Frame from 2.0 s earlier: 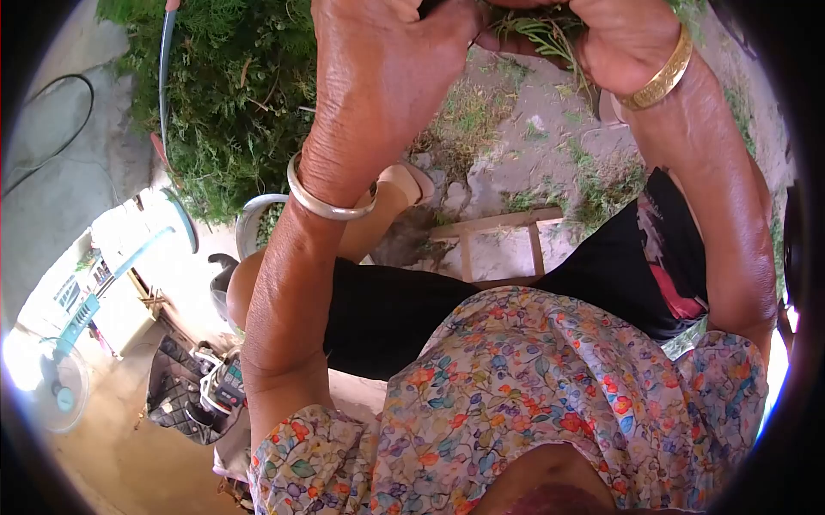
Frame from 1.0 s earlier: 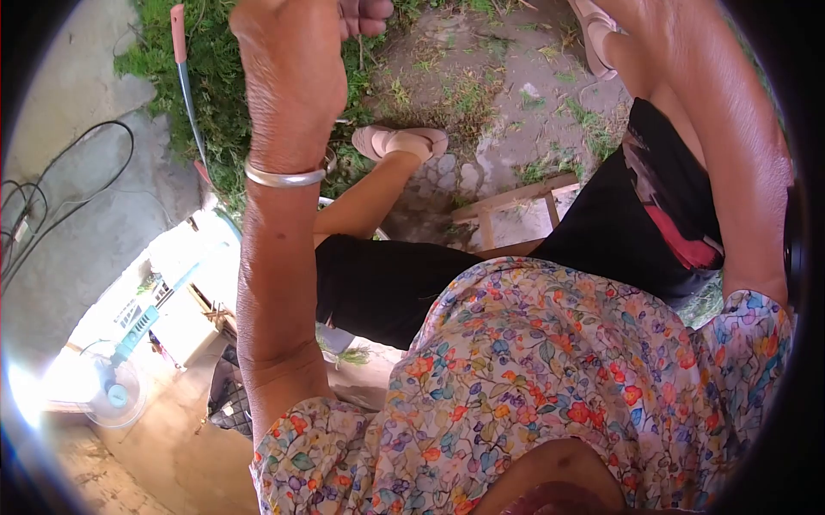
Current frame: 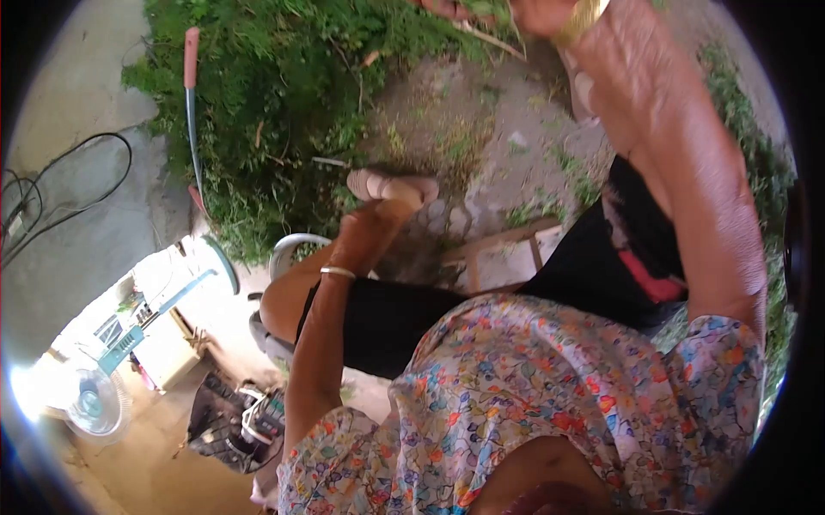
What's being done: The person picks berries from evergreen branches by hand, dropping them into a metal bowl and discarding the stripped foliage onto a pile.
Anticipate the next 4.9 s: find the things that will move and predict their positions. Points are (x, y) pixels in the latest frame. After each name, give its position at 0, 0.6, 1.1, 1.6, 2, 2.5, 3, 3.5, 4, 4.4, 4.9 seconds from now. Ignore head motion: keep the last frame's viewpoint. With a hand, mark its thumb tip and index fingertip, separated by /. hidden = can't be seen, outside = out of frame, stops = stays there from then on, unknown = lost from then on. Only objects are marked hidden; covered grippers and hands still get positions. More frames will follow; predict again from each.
small bunch of evergreen twigs: hidden outside (277, 33) (295, 62) (318, 57) (316, 51) (302, 46) (316, 46) (328, 52) (345, 68) (343, 65)
handful of green berries: hidden hidden (189, 91) (262, 92) (265, 86) (269, 78) (274, 70) (253, 55) (257, 57) hidden hidden

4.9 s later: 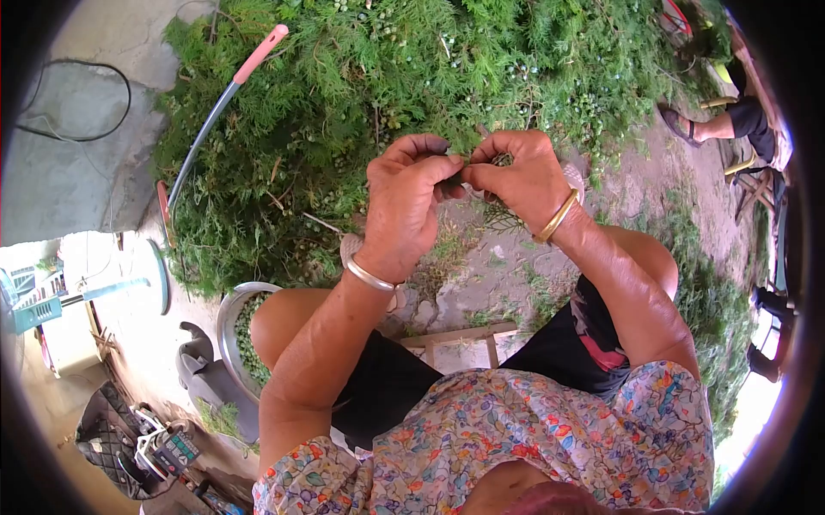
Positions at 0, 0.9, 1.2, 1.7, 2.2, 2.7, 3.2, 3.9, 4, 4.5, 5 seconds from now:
small bunch of evergreen twigs: (490, 191) (500, 167) (490, 180) (503, 184) (504, 180) (486, 182) (484, 176) (510, 177) (518, 160) (507, 146) (496, 153)
handful of green berries: hidden (435, 163) (426, 159) (410, 153) (422, 158) (449, 165) (446, 162) (429, 170) (407, 150) (421, 154) (436, 159)
left hand: (454, 153)/(447, 145) (434, 142)/(431, 140) (446, 146)/(440, 143) (398, 127)/(404, 129) (416, 133)/(425, 130) (440, 142)/(455, 137) (427, 132)/(460, 136) (432, 136)/(436, 142) (402, 122)/(413, 133) (468, 152)/(469, 140) (466, 161)/(461, 149)
right hand: (469, 175)/(477, 174) (473, 173)/(478, 169) (459, 182)/(465, 180) (476, 160)/(474, 166) (467, 157)/(469, 158) (460, 181)/(464, 175) (460, 176)/(463, 171) (485, 143)/(480, 157) (499, 120)/(485, 136) (522, 101)/(489, 114) (494, 121)/(475, 127)

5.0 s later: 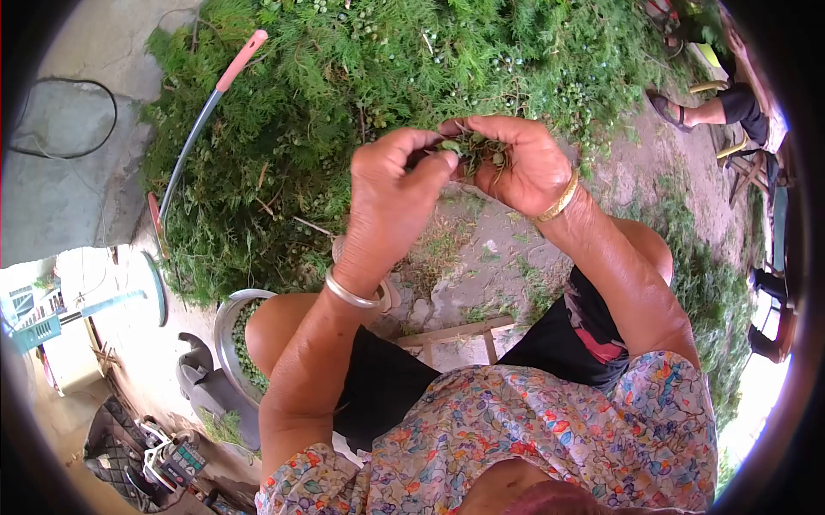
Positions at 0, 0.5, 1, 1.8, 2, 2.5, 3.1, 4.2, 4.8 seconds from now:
small bunch of evergreen twigs: (480, 149) (480, 149) (480, 149) (480, 155) (479, 161) (475, 160) (480, 156) (479, 167) (487, 166)
handful of green berries: (419, 158) (412, 187) (414, 165) (411, 166) (410, 166) (409, 167) (410, 194) hidden (450, 181)
left hand: (449, 159)/(444, 146) (436, 151)/(437, 146) (441, 166)/(437, 158) (460, 169)/(453, 157) (454, 166)/(447, 150) (442, 161)/(443, 161) (434, 157)/(435, 154) (454, 168)/(453, 155) (479, 181)/(477, 172)
right hand: (476, 116)/(457, 123) (482, 116)/(458, 125) (482, 119)/(453, 127) (475, 119)/(448, 133) (471, 126)/(447, 136) (473, 123)/(444, 145) (476, 122)/(457, 132) (488, 96)/(444, 152) (485, 102)/(452, 141)

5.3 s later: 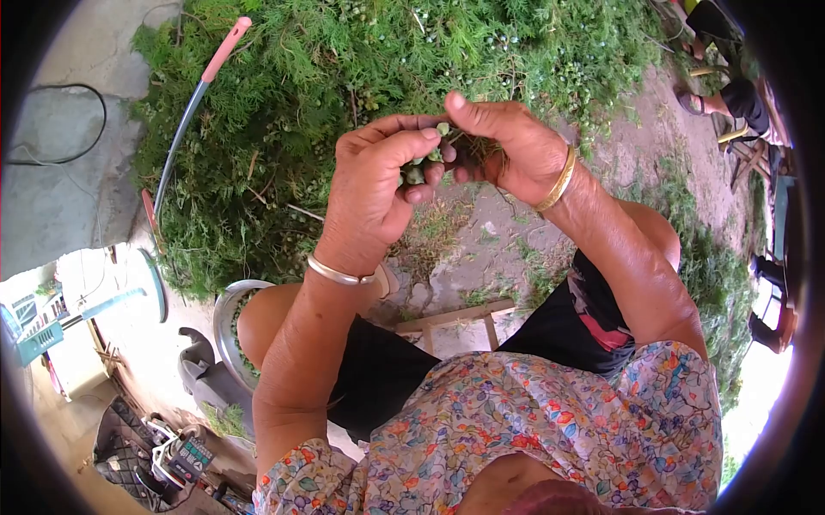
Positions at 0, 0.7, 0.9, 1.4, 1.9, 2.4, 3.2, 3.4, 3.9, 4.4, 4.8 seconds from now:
handful of green berries: (419, 167) (264, 157) (165, 244) (266, 380) hidden hidden hidden hidden hidden hidden hidden
bushy evergreen branch: hidden hidden hidden (291, 241) (291, 241) (291, 241) (280, 220) (323, 209) (419, 212) stops
leafy evergreen sprig: hidden hidden hidden hidden hidden hidden hidden hidden hidden (283, 226) (303, 199)
left hand: (436, 135)/(441, 128) (255, 120)/(270, 120) (144, 223)/(156, 222) (253, 369)/(252, 362) (303, 318)/(291, 310) (291, 241)/(281, 223) (325, 202)/(322, 198) (385, 180)/(377, 177) (325, 206)/(299, 199) (311, 226)/(286, 233) (309, 206)/(311, 210)
right hand: (457, 96)/(438, 131) (498, 219)/(480, 189) (524, 228)/(517, 214) (524, 282)/(519, 255) (535, 269)/(529, 244) (505, 237)/(498, 214) (486, 241)/(479, 211) (485, 242)/(476, 210) (481, 241)/(469, 211) (492, 241)/(475, 210) (497, 245)/(480, 212)

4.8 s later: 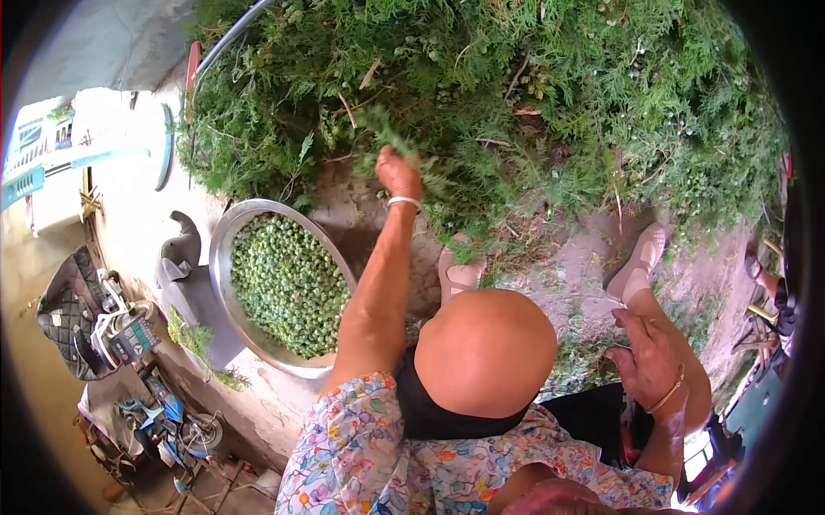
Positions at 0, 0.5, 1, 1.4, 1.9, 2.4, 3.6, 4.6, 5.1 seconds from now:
leafy evergreen sprig: (393, 139) (539, 154) (545, 186) (559, 201) (719, 290) (729, 318) (723, 312) (721, 309) (712, 310)
left hand: (397, 151)/(395, 156) (569, 213)/(570, 192) (496, 191)/(491, 182) (541, 229)/(547, 210) (711, 303)/(728, 282) (739, 328)/(777, 239) (724, 343)/(738, 303) (718, 349)/(728, 325) (705, 317)/(713, 296)
right hand: (615, 354)/(621, 315) (616, 356)/(624, 318) (617, 358)/(624, 321) (628, 356)/(640, 330) (708, 349)/(701, 309) (731, 327)/(725, 321) (717, 324)/(707, 313) (717, 332)/(706, 338) (712, 329)/(700, 333)

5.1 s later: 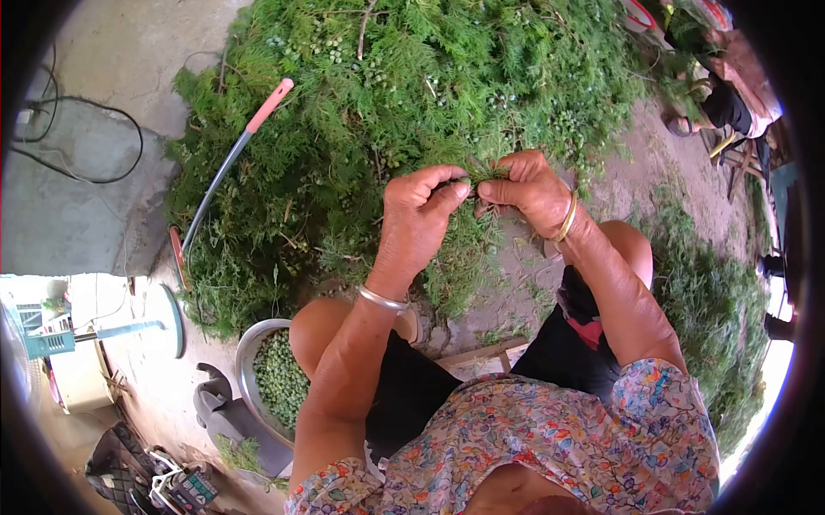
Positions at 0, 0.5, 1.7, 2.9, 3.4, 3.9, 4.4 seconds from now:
leafy evergreen sprig: (474, 180) (473, 166) (487, 158) (507, 177) (487, 231) (482, 329) (537, 340)
few green berries: hidden (419, 194) (432, 194) (279, 218) (267, 376) (451, 386) (396, 378)
left hand: (463, 188)/(461, 175) (415, 164)/(423, 163) (461, 191)/(456, 187) (263, 199)/(274, 194) (249, 357)/(249, 339) (450, 367)/(460, 353) (385, 357)/(391, 348)
right hand: (478, 187)/(483, 198) (488, 167)/(486, 177) (507, 149)/(503, 153) (534, 164)/(533, 160) (497, 255)/(503, 240) (493, 347)/(501, 357) (571, 333)/(562, 329)

